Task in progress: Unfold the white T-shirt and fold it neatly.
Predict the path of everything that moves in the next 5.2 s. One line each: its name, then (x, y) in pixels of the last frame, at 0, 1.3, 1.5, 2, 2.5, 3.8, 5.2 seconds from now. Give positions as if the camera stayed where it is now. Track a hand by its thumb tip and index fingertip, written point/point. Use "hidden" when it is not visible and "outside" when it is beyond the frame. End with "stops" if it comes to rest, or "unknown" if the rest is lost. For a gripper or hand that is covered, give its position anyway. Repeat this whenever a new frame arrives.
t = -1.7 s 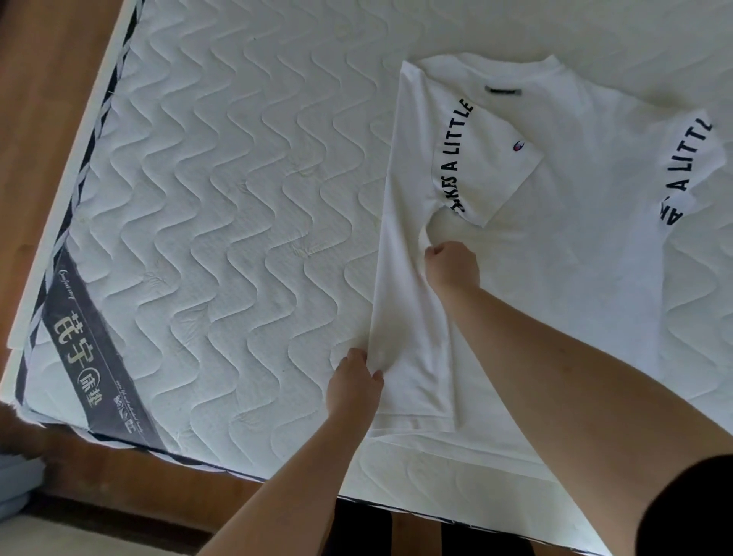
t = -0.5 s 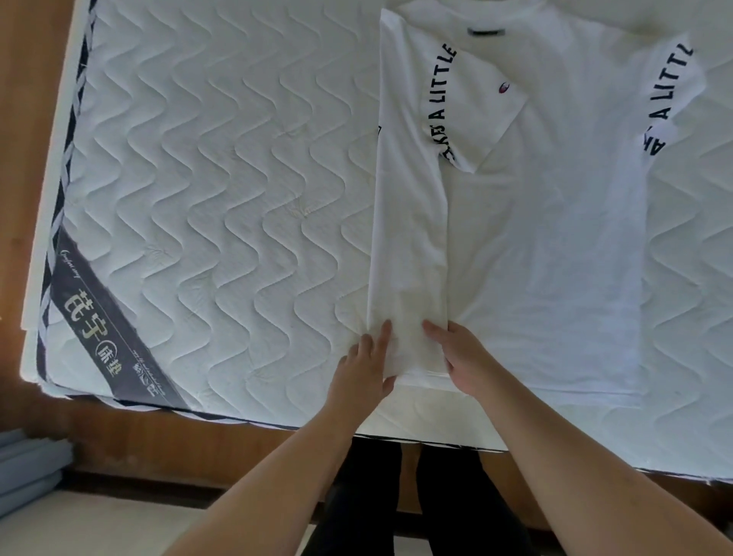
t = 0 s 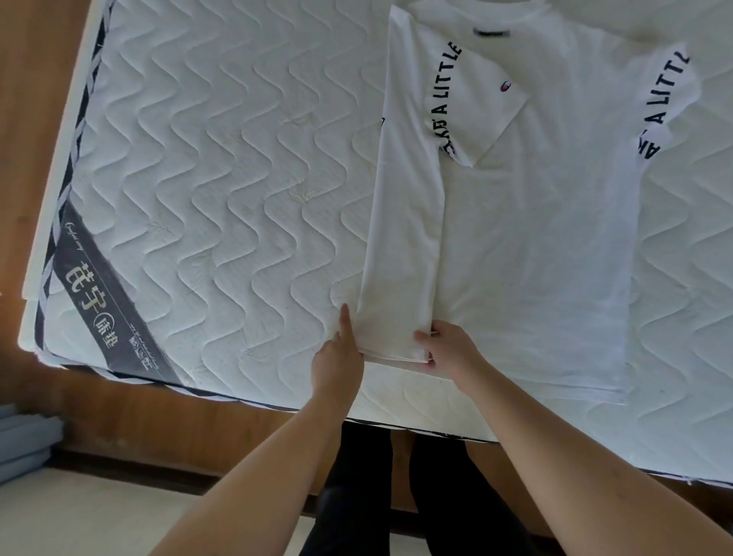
left hand: (347, 348)/(339, 303) (353, 350)/(352, 353) (348, 354)/(346, 355) (357, 270)/(349, 274) (383, 163)/(385, 149) (401, 17)/(392, 15) (475, 92)/(460, 82)
right hand: (417, 337)/(413, 336) (417, 351)/(420, 368) (414, 355)/(419, 370) (437, 274)/(447, 281) (464, 167)/(477, 167) (504, 114)/(511, 129) (489, 123)/(497, 123)

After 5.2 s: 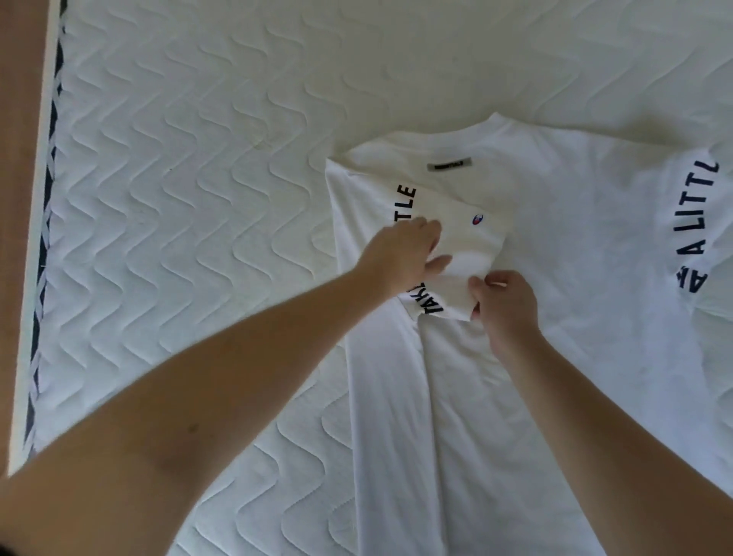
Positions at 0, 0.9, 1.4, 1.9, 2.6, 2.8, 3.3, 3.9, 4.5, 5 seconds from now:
white T-shirt with black lettering: (515, 350) (514, 361) (516, 358) (516, 354) (514, 350) (518, 350) (518, 351) (520, 353) (516, 350) (521, 368)
left hand: (445, 257)/(424, 247) (415, 329)/(412, 325) (405, 318)/(404, 320) (396, 307)/(386, 309) (406, 279)/(401, 245) (366, 210)/(367, 186) (339, 162)/(330, 165) (347, 174)/(332, 143) (434, 362)/(417, 320) (406, 548)/(391, 492)
right hand: (473, 278)/(482, 280) (440, 302)/(440, 310) (452, 309)/(450, 323) (471, 259)/(476, 263) (496, 271)/(498, 254) (478, 275)/(493, 252) (487, 273)/(492, 283) (485, 272)/(494, 275) (463, 401)/(471, 361) outside/(441, 516)

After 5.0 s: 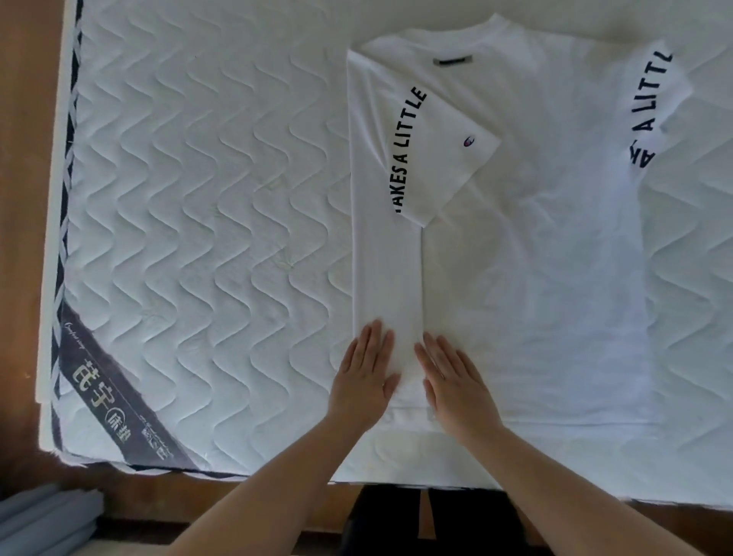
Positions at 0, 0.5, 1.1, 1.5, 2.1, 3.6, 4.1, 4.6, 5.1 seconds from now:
white T-shirt with black lettering: (498, 229) (498, 240) (498, 240) (498, 240) (495, 258) (517, 234) (510, 234) (517, 231) (511, 234)
left hand: (394, 372)/(383, 333) (393, 429)/(410, 396) (529, 281)/(546, 250) (650, 139)/(654, 116) (627, 132)/(635, 112) (675, 84)/(678, 66) (704, 98)/(691, 96) (731, 82)/outside (714, 96)/(701, 82)
right hand: (430, 379)/(424, 350) (474, 446)/(466, 401) (594, 342)/(627, 307) (619, 292)/(645, 282) (611, 288)/(626, 280) (694, 142)/(704, 144) (677, 178)/(675, 178) (697, 184)/(678, 194) (695, 188)/(698, 187)

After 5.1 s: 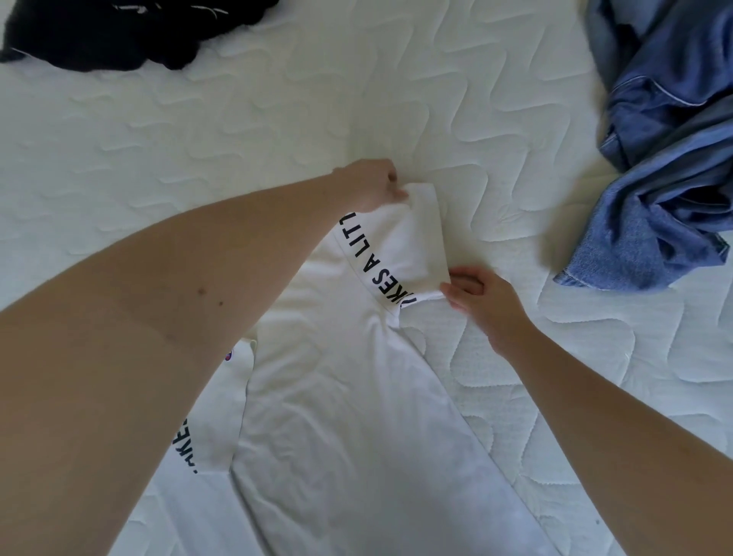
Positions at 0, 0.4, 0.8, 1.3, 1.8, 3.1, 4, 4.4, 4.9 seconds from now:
white T-shirt with black lettering: (315, 424) (315, 427) (305, 430) (284, 435) (283, 427) (283, 428) (286, 427) (280, 429) (276, 429)
left hand: (403, 195)/(392, 181) (382, 196)/(388, 188) (296, 139)/(303, 186) (174, 306)/(175, 291) (190, 335)/(190, 327) (249, 375)/(240, 389) (180, 382)/(167, 379) (179, 375)/(143, 358) (221, 292)/(209, 266)
right hand: (441, 286)/(449, 273) (413, 271)/(412, 262) (344, 283)/(339, 271) (241, 373)/(235, 360) (318, 433)/(305, 382) (370, 469)/(353, 422) (380, 489)/(358, 440) (326, 452)/(314, 412) (278, 319)/(276, 286)

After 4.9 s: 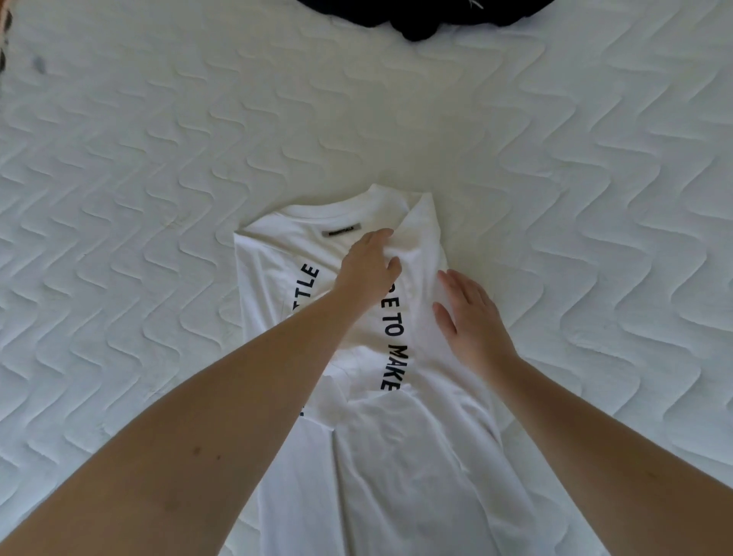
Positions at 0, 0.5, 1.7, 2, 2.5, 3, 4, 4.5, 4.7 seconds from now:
white T-shirt with black lettering: (372, 407) (361, 381) (362, 389) (364, 394) (369, 398) (368, 391) (366, 384) (374, 403) (378, 411)
left hand: (393, 256)/(387, 228) (446, 223)/(421, 219) (392, 263)/(367, 259) (373, 269)/(362, 269) (358, 311)/(348, 301) (348, 265)/(337, 260) (443, 202)/(436, 196) (437, 303)/(427, 307) (429, 374)/(414, 402)
right hand: (438, 305)/(444, 273) (458, 267)/(457, 245) (450, 276)/(443, 243) (451, 276)/(443, 245) (451, 276)/(444, 245) (452, 274)/(452, 240) (455, 269)/(454, 239) (452, 272)/(462, 237) (449, 336)/(472, 288)

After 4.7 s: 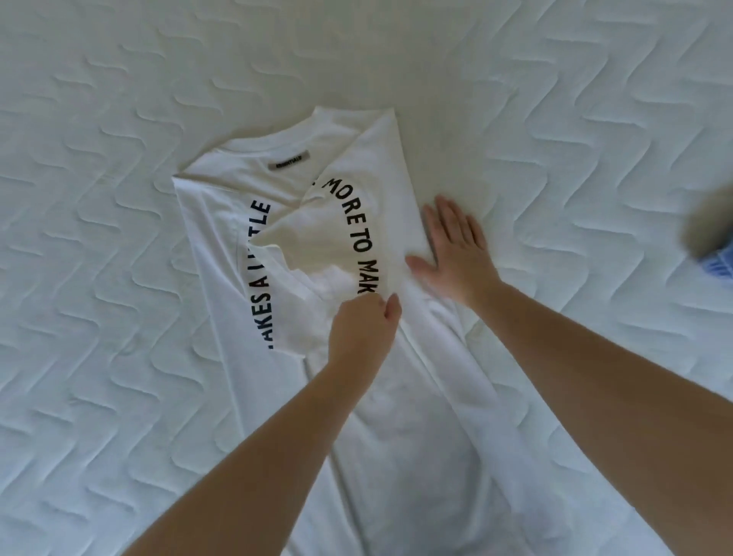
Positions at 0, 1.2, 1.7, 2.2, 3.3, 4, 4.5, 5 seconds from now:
white T-shirt with black lettering: (344, 332) (369, 403) (369, 403) (365, 411) (359, 393) (354, 373) (353, 375) (350, 366)
left hand: (391, 292)/(380, 322) (445, 443)/(445, 446) (446, 508)/(442, 501) (450, 537)/outside (394, 420)/(402, 421) (354, 305)/(360, 311) (318, 298)/(323, 306) (401, 340)/(397, 366)
right hand: (409, 256)/(429, 206) outside/(547, 524) outside outside (439, 540)/(463, 518) outside/(469, 541) outside outside

